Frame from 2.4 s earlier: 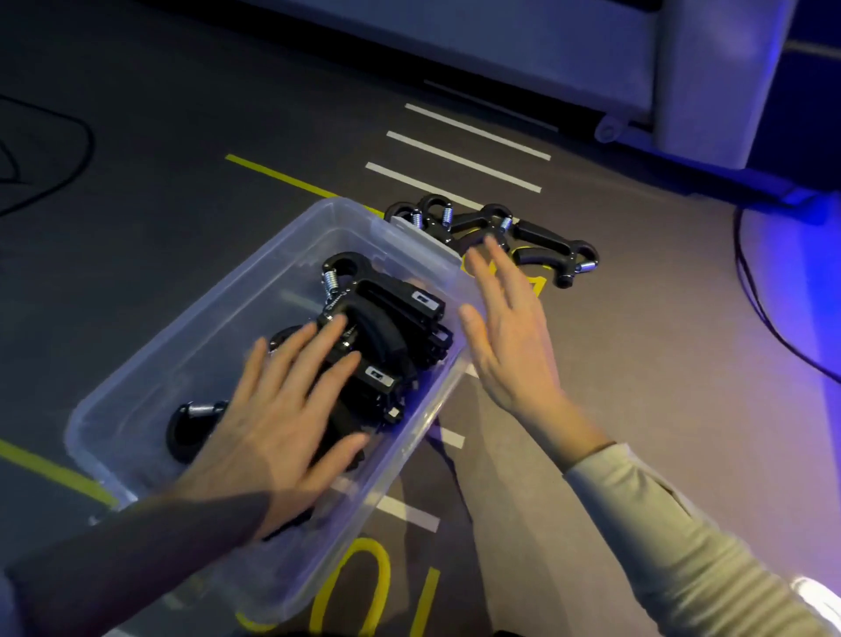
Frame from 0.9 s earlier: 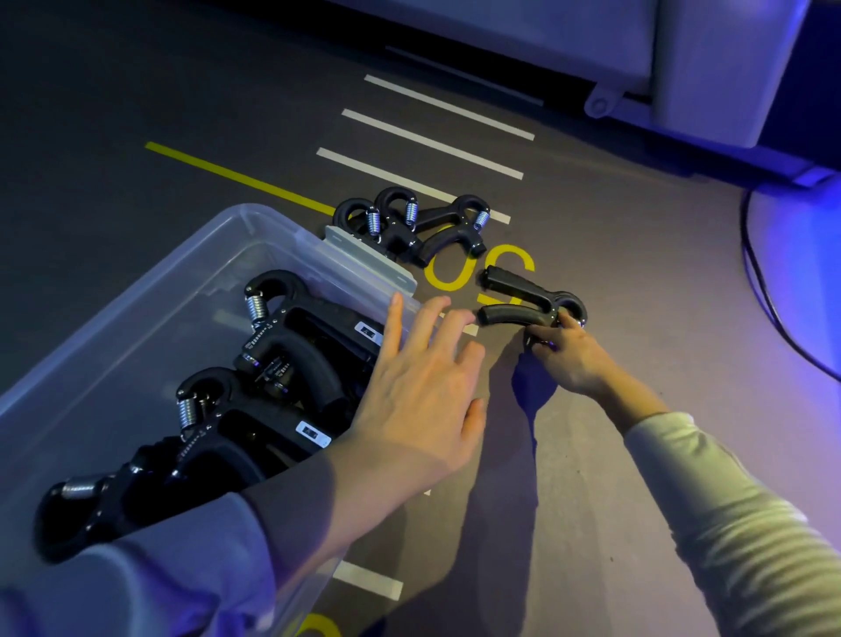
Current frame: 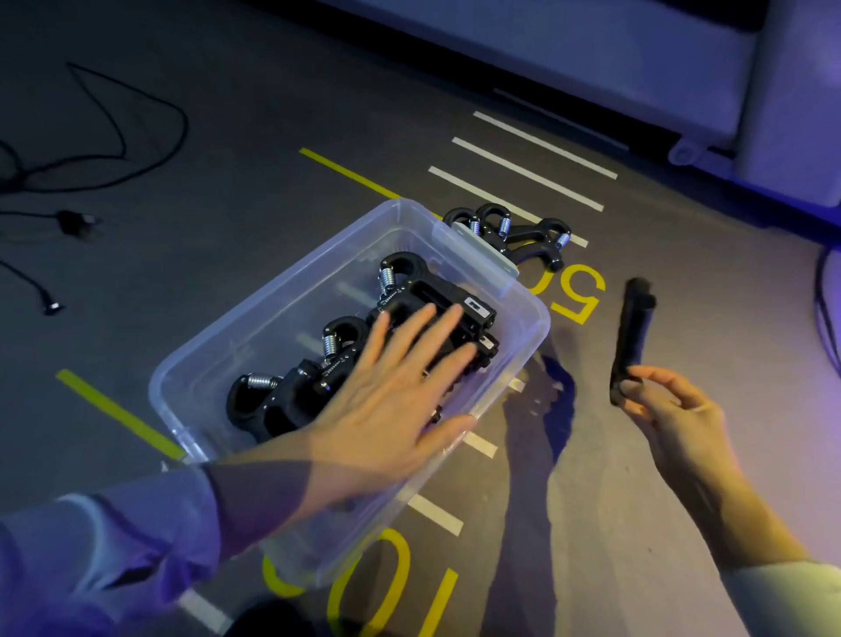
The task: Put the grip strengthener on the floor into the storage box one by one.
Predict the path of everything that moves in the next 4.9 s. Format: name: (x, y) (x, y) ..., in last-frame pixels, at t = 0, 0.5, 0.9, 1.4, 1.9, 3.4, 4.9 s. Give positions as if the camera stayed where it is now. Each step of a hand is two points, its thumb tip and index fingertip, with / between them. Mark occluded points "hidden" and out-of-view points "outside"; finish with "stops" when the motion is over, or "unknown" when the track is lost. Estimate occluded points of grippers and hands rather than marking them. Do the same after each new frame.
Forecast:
black grip strengthener: (633, 341) (373, 368) (377, 360) stops
black grip strengthener: (494, 227) (494, 227) (494, 227) (494, 227) (494, 227) (494, 227) (407, 311)
left hand: (464, 413)/(462, 335) (289, 410)/(272, 320) (290, 410)/(284, 335) (290, 408)/(284, 332) (304, 402)/(280, 321) (442, 267)/(439, 194) (301, 353)/(287, 270)
right hand: (624, 376)/(630, 365) (403, 348)/(385, 335) (385, 316)/(376, 333) (362, 425)/(348, 373) (340, 446)/(344, 368) (482, 250)/(486, 237) (466, 304)/(439, 302)

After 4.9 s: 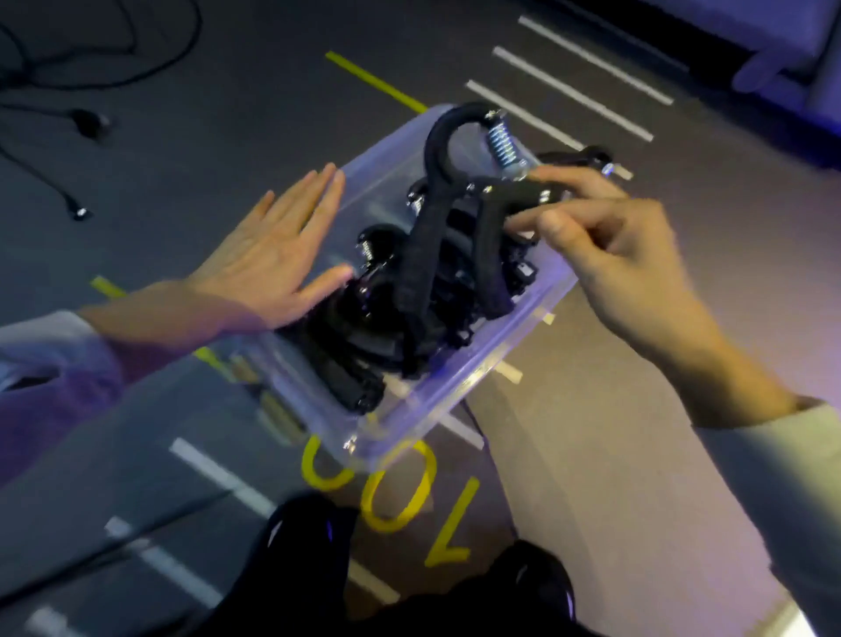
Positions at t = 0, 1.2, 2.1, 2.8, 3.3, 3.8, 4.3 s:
black grip strengthener: (463, 223) (342, 336) stops
black grip strengthener: (582, 162) (582, 162) (582, 162) (582, 162) (582, 162) (584, 186) (598, 230)
left hand: (350, 263)/(334, 175) (305, 277)/(333, 227) (339, 310)/(336, 264) (532, 173)/(528, 110) (561, 143)/(527, 132) (558, 142)/(524, 137) (556, 141)/(533, 112)
right hand: (534, 212)/(506, 209) (327, 402)/(311, 331) (335, 374)/(365, 283) (623, 144)/(618, 123) (530, 208)/(538, 171) (554, 209)/(559, 222) (608, 248)/(584, 261)

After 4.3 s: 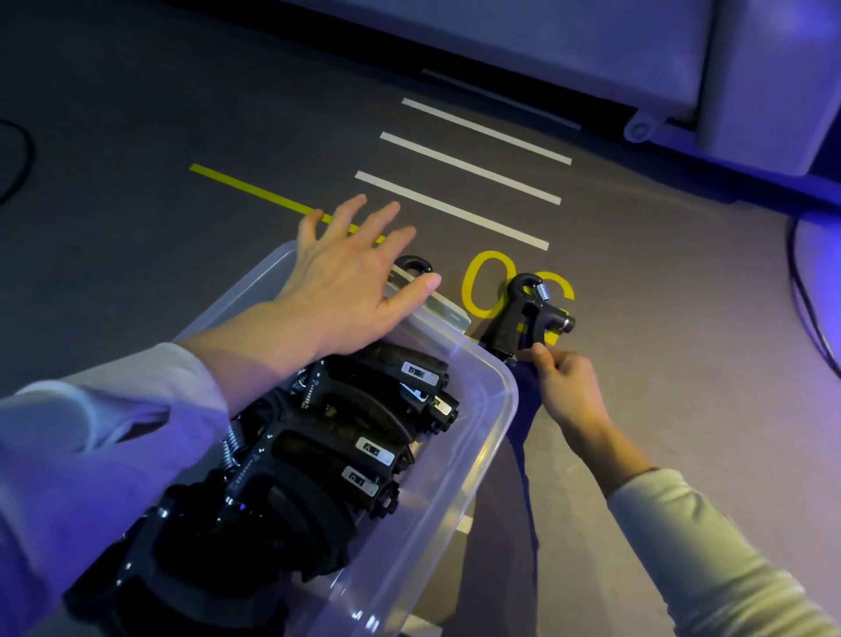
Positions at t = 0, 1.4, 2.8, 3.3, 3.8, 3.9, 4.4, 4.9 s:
black grip strengthener: (523, 319) (348, 361) stops
black grip strengthener: (414, 267) (414, 267) (414, 267) (414, 267) (457, 288) (486, 310) (589, 276) (272, 495)
left hand: (436, 268)/(411, 222) outside/(128, 497) (299, 333)/(273, 229) (313, 316)/(293, 215) (311, 318)/(289, 220) (310, 319)/(290, 220) (157, 452)/(143, 349) (132, 532)/(102, 422)
right hand: (538, 343)/(516, 357) (302, 529)/(339, 411) (488, 259)/(442, 249) unknown

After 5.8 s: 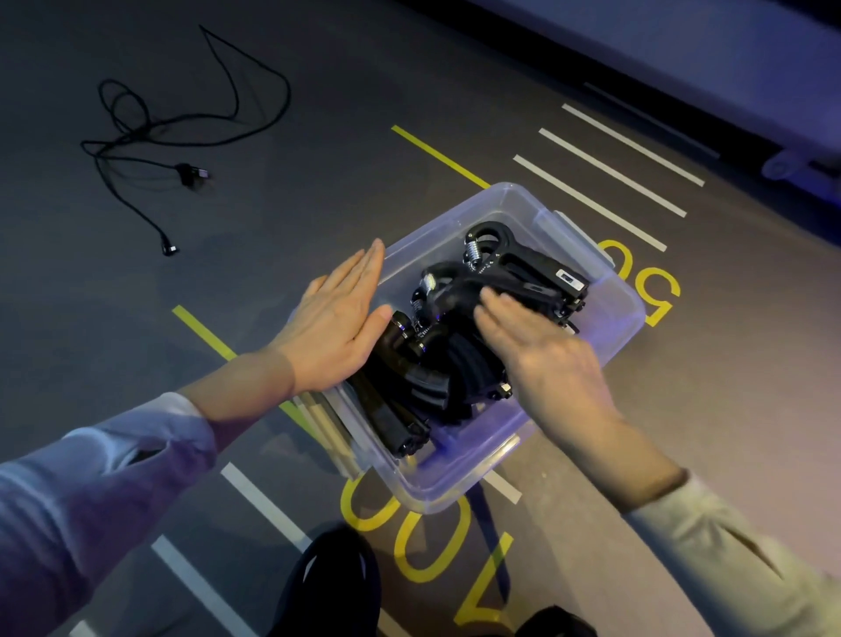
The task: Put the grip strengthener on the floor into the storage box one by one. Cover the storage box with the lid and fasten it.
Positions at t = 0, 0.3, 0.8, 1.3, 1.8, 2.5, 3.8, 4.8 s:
black grip strengthener: (470, 309) (455, 324) stops
left hand: (388, 307)/(380, 240) (393, 314)/(390, 246) (415, 334)/(392, 257) (418, 340)/(398, 255) (481, 415)/(461, 295) outside outside outside
right hand: (499, 353)/(477, 313) (465, 366)/(458, 307) (440, 408)/(451, 324) (440, 392)/(465, 311) (482, 391)/(530, 315) outside outside outside

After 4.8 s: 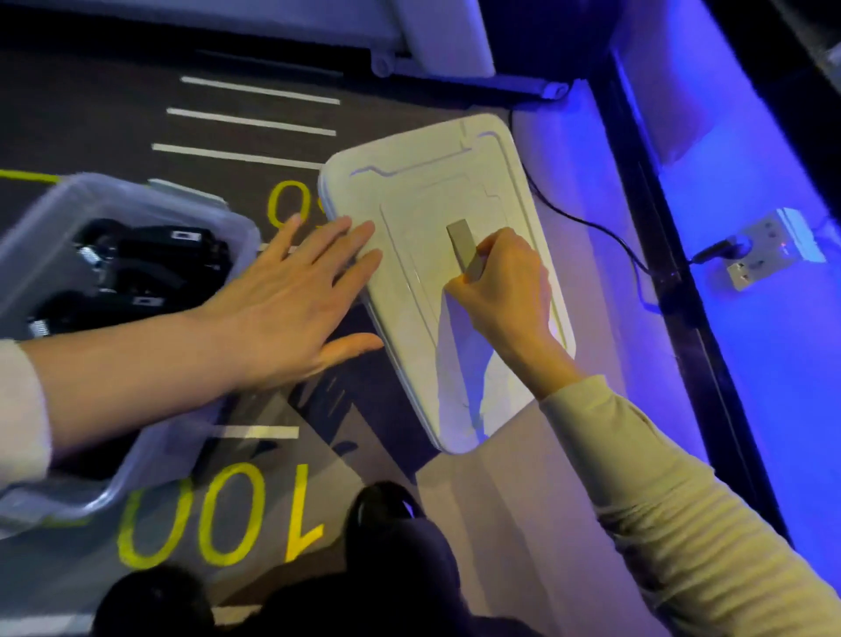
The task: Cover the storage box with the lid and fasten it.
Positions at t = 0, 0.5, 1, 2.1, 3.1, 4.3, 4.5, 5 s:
white box lid with grey handle: (453, 276) (187, 235) (56, 318) (111, 302) (77, 337) (89, 346) (91, 349) (84, 345)
left hand: (381, 336)/(368, 236) (45, 361)/(2, 264) outside outside outside (88, 344)/(72, 271) (88, 342)/(78, 272) (91, 341)/(83, 273)
right hand: (465, 279)/(477, 261) (192, 226)/(196, 201) (8, 288)/(23, 266) (95, 261)/(68, 272) (142, 240)/(162, 190) (152, 184)/(193, 206) (152, 184)/(193, 205) (145, 200)/(173, 201)

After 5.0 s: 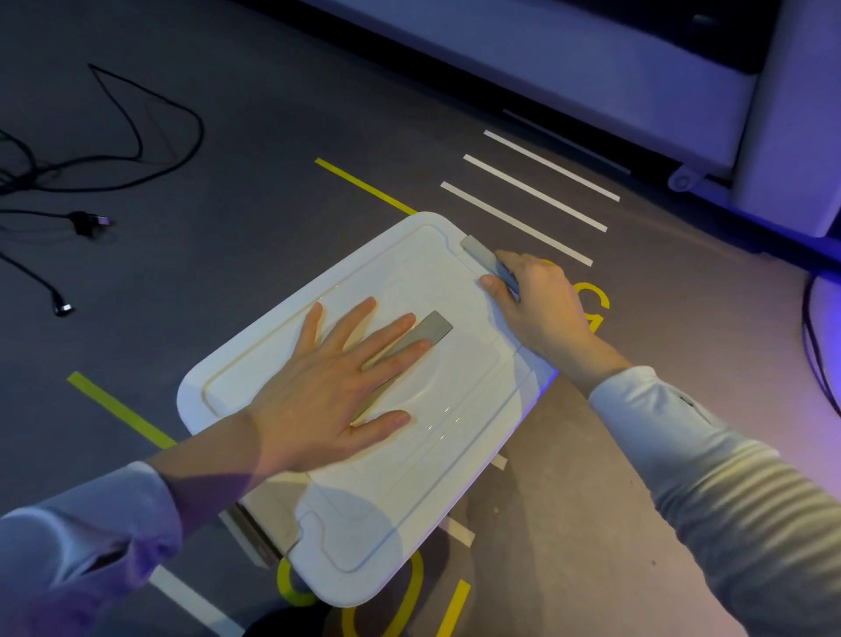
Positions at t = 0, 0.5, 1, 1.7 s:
left hand: (409, 409)/(425, 333) (299, 509)/(302, 429) (217, 521)/(261, 444) (247, 505)/(261, 454)
right hand: (483, 272)/(501, 279) (302, 441)/(296, 357) (278, 471)/(271, 383) (278, 466)/(272, 381)

